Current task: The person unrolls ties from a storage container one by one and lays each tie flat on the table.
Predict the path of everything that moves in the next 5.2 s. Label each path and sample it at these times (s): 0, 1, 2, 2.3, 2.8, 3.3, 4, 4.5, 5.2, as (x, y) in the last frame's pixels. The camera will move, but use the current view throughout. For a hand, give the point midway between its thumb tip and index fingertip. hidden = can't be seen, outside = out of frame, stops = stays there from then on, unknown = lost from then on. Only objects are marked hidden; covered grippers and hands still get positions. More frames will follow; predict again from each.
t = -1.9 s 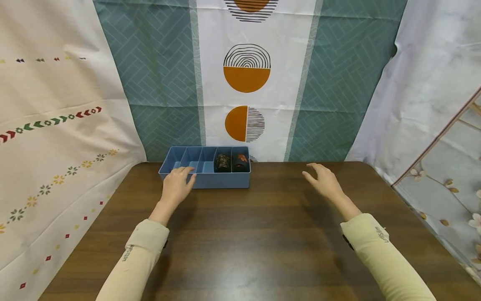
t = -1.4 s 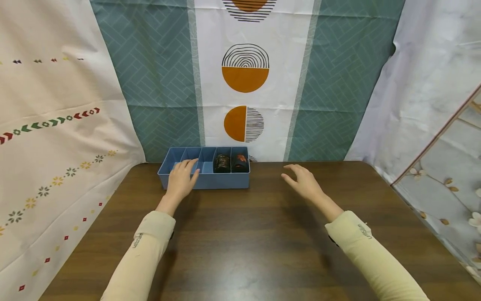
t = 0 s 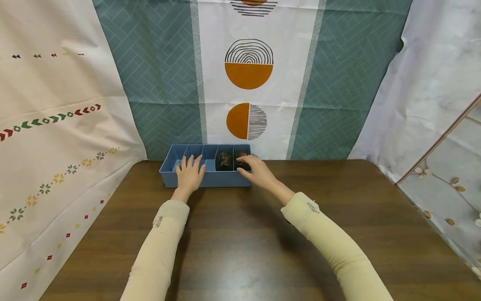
dark floral patterned tie: (224, 161) (221, 164) (221, 164) (221, 165) (222, 164) (222, 162) (223, 163) (226, 160) (237, 158)
right hand: (235, 165) (217, 163) (219, 164) (218, 166) (218, 165) (218, 164) (219, 163) (222, 158) (232, 156)

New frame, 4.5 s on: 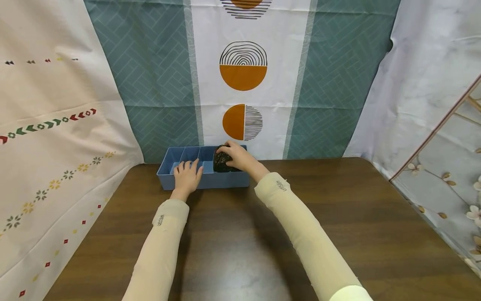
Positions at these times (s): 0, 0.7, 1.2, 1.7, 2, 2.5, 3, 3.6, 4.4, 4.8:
dark floral patterned tie: (222, 161) (234, 159) (241, 164) (251, 173) (256, 178) (259, 190) (256, 199) (255, 200) stops
left hand: (198, 163) (198, 163) (200, 159) (214, 159) (222, 166) (226, 180) (236, 191) (248, 195) (244, 194) (240, 196)
right hand: (219, 159) (229, 157) (238, 161) (250, 169) (255, 175) (258, 187) (255, 196) (255, 195) (255, 199) (256, 200)

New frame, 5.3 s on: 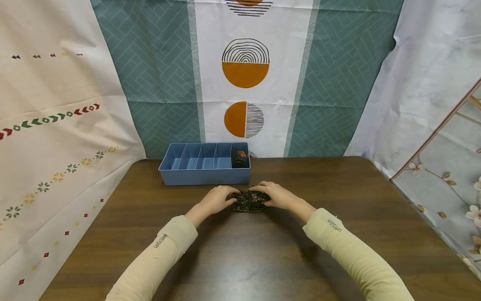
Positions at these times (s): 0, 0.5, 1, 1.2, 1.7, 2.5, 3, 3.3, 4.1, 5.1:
dark floral patterned tie: (250, 201) (252, 201) (252, 202) (253, 201) (253, 202) (256, 202) (258, 202) (260, 201) (262, 202) (256, 201)
right hand: (254, 197) (255, 198) (256, 199) (256, 197) (259, 200) (264, 199) (268, 200) (272, 199) (279, 202) (274, 200)

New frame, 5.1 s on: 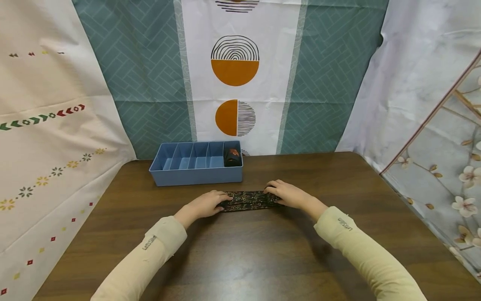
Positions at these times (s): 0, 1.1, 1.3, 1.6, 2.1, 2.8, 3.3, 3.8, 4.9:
dark floral patterned tie: (250, 200) (258, 200) (258, 199) (259, 199) (260, 199) (262, 199) (260, 199) (257, 199) (247, 201)
left hand: (226, 205) (251, 204) stops
right hand: (267, 198) (269, 198) (271, 198) (272, 197) (278, 196) (284, 195) (287, 195) (285, 197) (276, 197)

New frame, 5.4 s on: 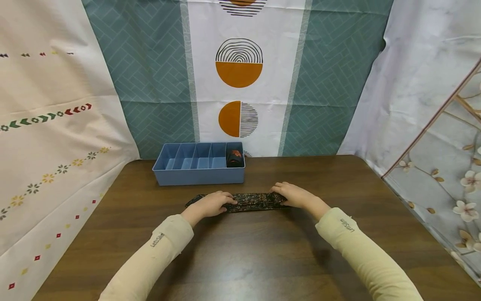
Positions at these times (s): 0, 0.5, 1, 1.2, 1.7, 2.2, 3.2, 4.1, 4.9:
dark floral patterned tie: (243, 201) (252, 202) (256, 199) (256, 199) (258, 199) (258, 199) (259, 199) (254, 200) (247, 201)
left hand: (229, 208) (246, 203) (257, 208) (257, 209) (256, 208) (257, 208) (256, 208) (249, 208) (239, 208)
right hand: (273, 200) (273, 199) (273, 199) (273, 199) (277, 197) (280, 198) stops

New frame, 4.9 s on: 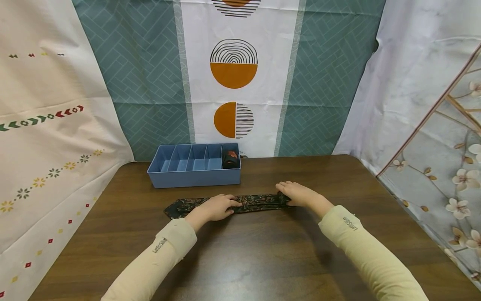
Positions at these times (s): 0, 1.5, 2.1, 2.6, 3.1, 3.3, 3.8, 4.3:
dark floral patterned tie: (243, 202) (216, 202) stops
left hand: (236, 210) (251, 206) (258, 208) (258, 208) (258, 208) (258, 208) (257, 208) (253, 207)
right hand: (280, 197) (278, 199) (281, 199) (284, 198) (286, 199) (288, 199) (290, 199) (292, 197)

